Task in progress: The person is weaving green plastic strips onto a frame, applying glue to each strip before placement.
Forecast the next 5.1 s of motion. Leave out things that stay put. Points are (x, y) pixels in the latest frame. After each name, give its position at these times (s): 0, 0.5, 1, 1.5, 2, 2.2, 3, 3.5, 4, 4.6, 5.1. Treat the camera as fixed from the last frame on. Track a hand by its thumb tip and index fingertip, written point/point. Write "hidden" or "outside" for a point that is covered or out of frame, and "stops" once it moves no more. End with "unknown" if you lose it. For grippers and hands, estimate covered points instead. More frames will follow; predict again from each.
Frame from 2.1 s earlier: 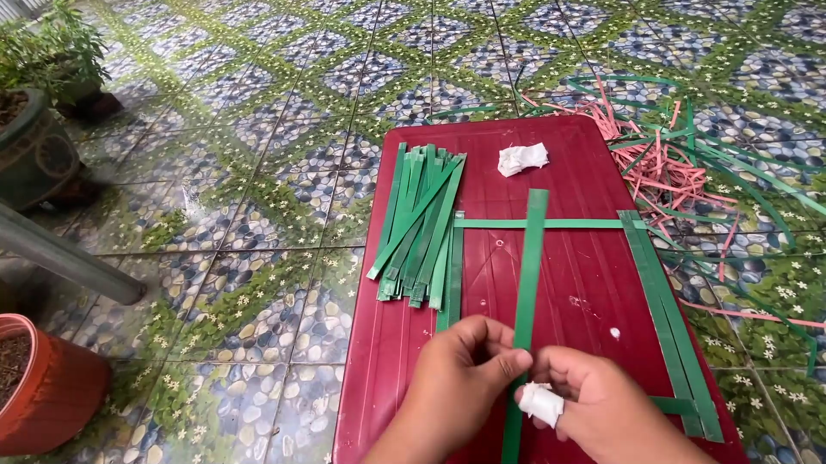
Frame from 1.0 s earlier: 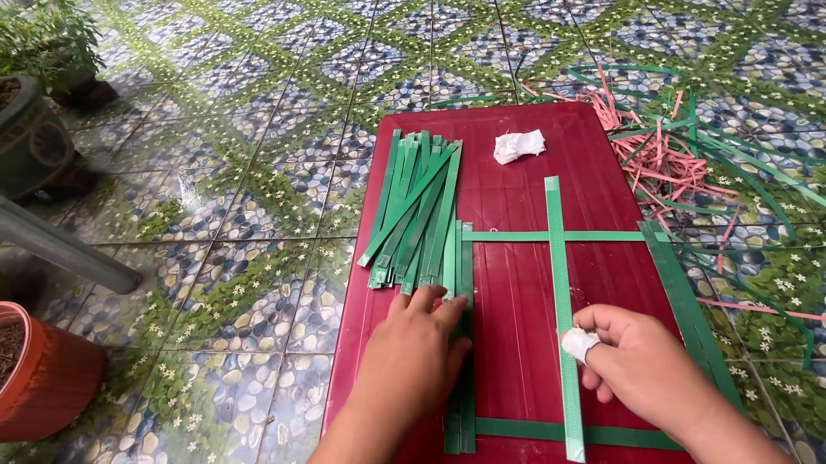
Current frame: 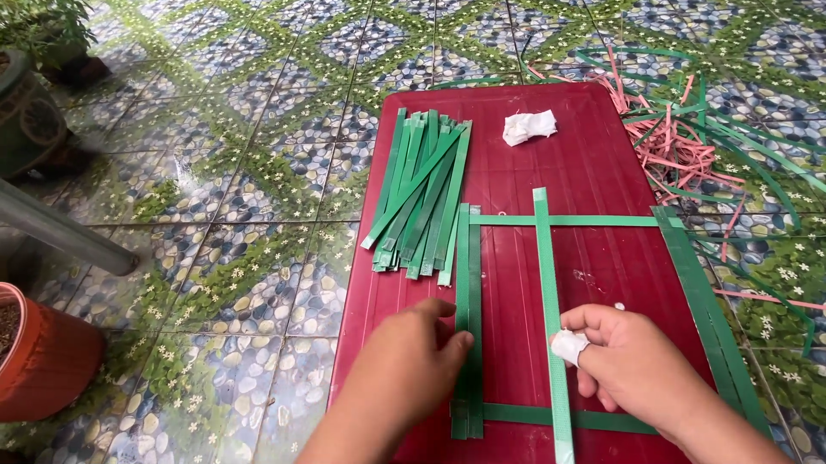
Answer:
green plastic strip: (551, 320) (547, 321) (536, 324) (539, 319) (534, 317) (536, 317) (545, 315) (540, 323) (531, 323) (529, 324) (597, 267)
square frame of green strips: (565, 220) (565, 220) (565, 220) (565, 220) (574, 219) (575, 220) (576, 230) (592, 221) (602, 227) stops
left hand: (466, 338)/(450, 312) (489, 331)/(468, 305) (489, 333)/(469, 307) (493, 342)/(474, 313) (500, 369)/(475, 331) (502, 368)/(473, 333) (483, 355)/(448, 302) (495, 348)/(501, 342) (510, 355)/(516, 346) stops
right hand: (569, 348)/(549, 339) (560, 351)/(544, 340) (557, 359)/(530, 356) (547, 354)/(534, 342) (548, 358)/(529, 337) (548, 356)/(530, 338) (552, 339)/(538, 332) (544, 343)/(533, 328) (543, 358)/(527, 336) (536, 353)/(526, 335) (574, 311)/(578, 310)

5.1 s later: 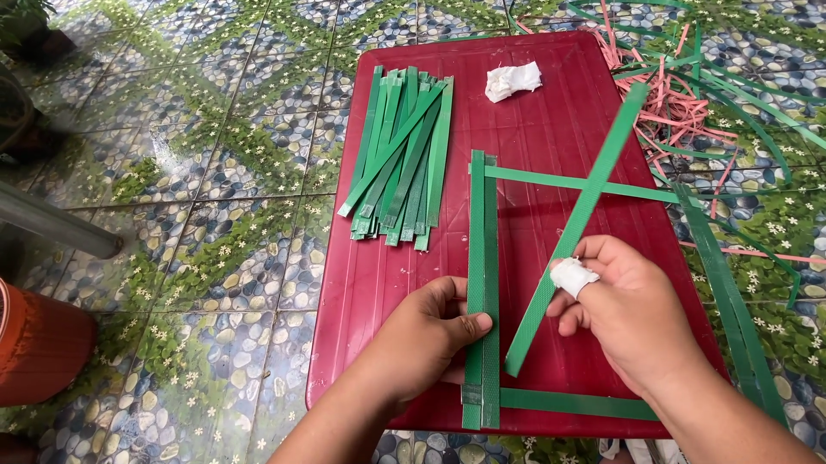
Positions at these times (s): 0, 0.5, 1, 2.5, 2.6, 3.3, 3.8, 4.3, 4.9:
green plastic strip: (578, 222) (523, 278) (514, 293) (496, 299) stops
green plastic strip: hidden hidden hidden hidden hidden hidden (407, 179) (647, 247) (682, 231)
square frame of green strips: (581, 183) (582, 183) (584, 189) (588, 193) stops
left hand: (486, 316)/(494, 304) (487, 315)/(495, 300) (488, 320)/(493, 303) (482, 340)/(468, 284) (482, 339)/(471, 283) (414, 246)/(396, 247) (382, 212)/(377, 229) (471, 307)/(468, 319) (503, 365)/(497, 328)
right hand: (555, 269)/(559, 267) (523, 305)/(516, 290) (518, 317)/(509, 299) (510, 329)/(499, 272) (512, 330)/(498, 272) (540, 299)/(527, 256) (553, 292)/(540, 252) (568, 255)/(540, 250) (621, 221)/(593, 244)

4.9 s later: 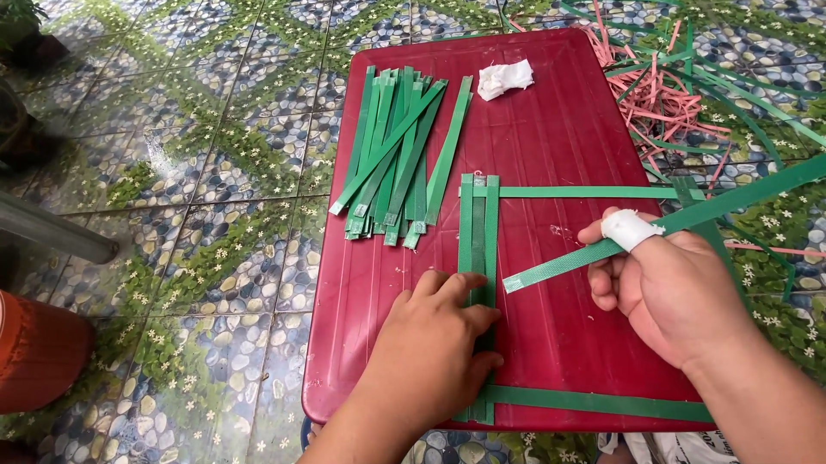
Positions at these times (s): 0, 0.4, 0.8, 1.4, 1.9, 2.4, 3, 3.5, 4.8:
green plastic strip: (671, 223) (664, 224) (667, 224) (655, 228) (630, 250) (626, 321) (634, 329) (637, 337) (630, 344)
left hand: (496, 360)/(491, 323) (505, 356)/(488, 306) (492, 347)/(489, 297) (475, 301)/(454, 263) (475, 303)/(467, 325) (468, 311)/(464, 326) (441, 306)/(443, 318) (432, 309)/(433, 319) (441, 325)/(435, 336)
right hand: (611, 214)/(584, 238) (605, 216)/(581, 238) (610, 216)/(580, 242) (605, 243)/(573, 249) (570, 265)/(544, 264) (586, 324)/(556, 310) (574, 330)/(569, 342) (582, 341)/(583, 359) (568, 354)/(570, 364)

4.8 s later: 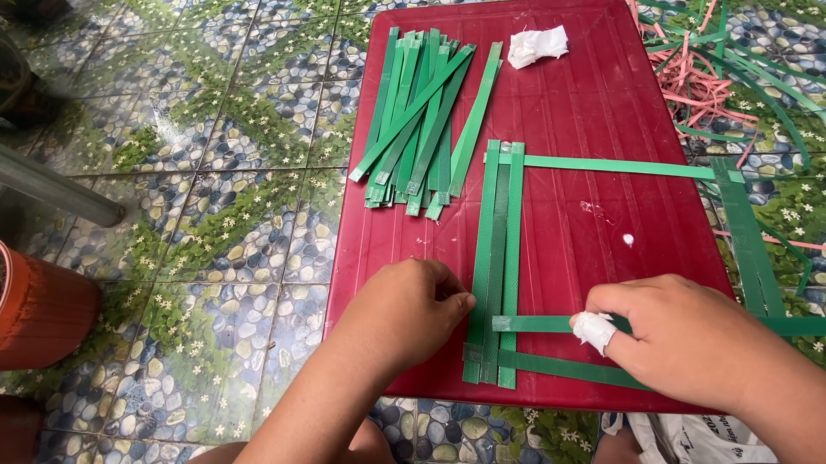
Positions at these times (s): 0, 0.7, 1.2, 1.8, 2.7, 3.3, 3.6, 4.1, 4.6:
green plastic strip: (665, 325) (666, 332) (673, 323) (678, 325) (678, 332) (677, 340) (676, 333) (682, 322) (666, 324)
left hand: (469, 297)/(460, 308) (489, 324)/(461, 295) (489, 322)/(462, 290) (504, 384)/(508, 315) (503, 378)/(508, 305) (500, 381)/(503, 294) (505, 381)/(510, 292) (505, 379)/(508, 269) (504, 376)/(498, 261)
right hand: (597, 333)/(597, 344) (617, 342)/(619, 354) (608, 336)/(610, 337) (601, 340)/(643, 350) (612, 341)/(616, 353) (609, 343)/(637, 363) (597, 336)/(607, 354) (588, 351)/(565, 334) (581, 344)/(543, 320)

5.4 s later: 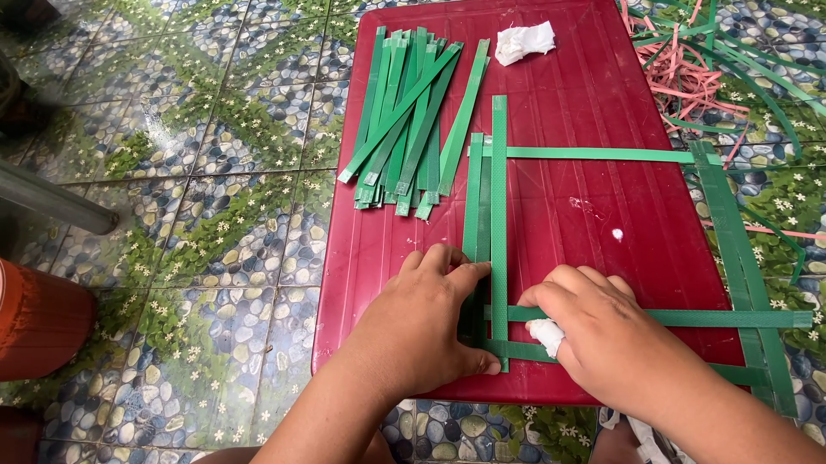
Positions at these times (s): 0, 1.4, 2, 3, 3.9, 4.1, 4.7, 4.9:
green plastic strip: (645, 317) (643, 341) (646, 351) (641, 364) (643, 347) (644, 346) (644, 347) (642, 357)
left hand: (495, 374)/(489, 268) (458, 327)/(448, 332) (455, 327)/(453, 326) (449, 349)/(450, 345) (446, 354)/(451, 342) (445, 356)/(452, 343) (482, 326)/(460, 313) (481, 327)/(461, 316)
right hand: (570, 340)/(523, 308) (552, 348)/(485, 312) (537, 378)/(485, 316) (552, 374)/(486, 313) (555, 365)/(519, 325) (553, 386)/(535, 345) (549, 365)/(536, 346) (549, 364)/(530, 339)

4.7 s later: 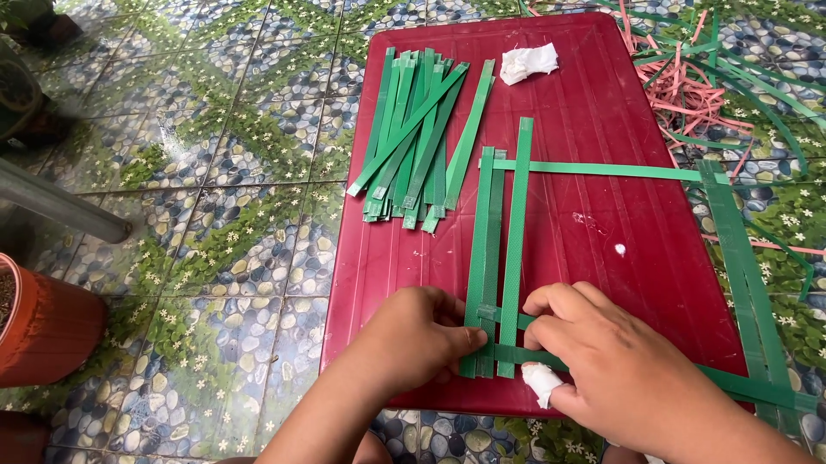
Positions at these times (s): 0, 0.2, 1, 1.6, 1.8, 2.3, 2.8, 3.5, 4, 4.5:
green plastic strip: (515, 246) (515, 246) (543, 245) (540, 242) (540, 240) (485, 244) (510, 240) (514, 233) (522, 243) (522, 243)
green plastic strip: (645, 357) (643, 367) (644, 362) (649, 357) (651, 354) (634, 349) stops
square frame of green strips: (601, 169) (604, 167) (607, 167) (599, 159) (600, 160) (618, 170) (620, 170) (616, 166) stops
left hand: (486, 335)/(465, 322) (486, 336)/(467, 325) (480, 335)/(465, 319) (481, 336)/(466, 319) (484, 338)/(466, 311) (483, 339)/(474, 306) stops
right hand: (553, 375)/(540, 355) (552, 374)/(534, 349) (573, 323)/(532, 304) (554, 323)/(529, 308) (550, 324)/(526, 306) (532, 329)/(507, 304) (529, 312)/(522, 311) (516, 293)/(519, 295) (551, 312)/(531, 297) (553, 317)/(528, 309)

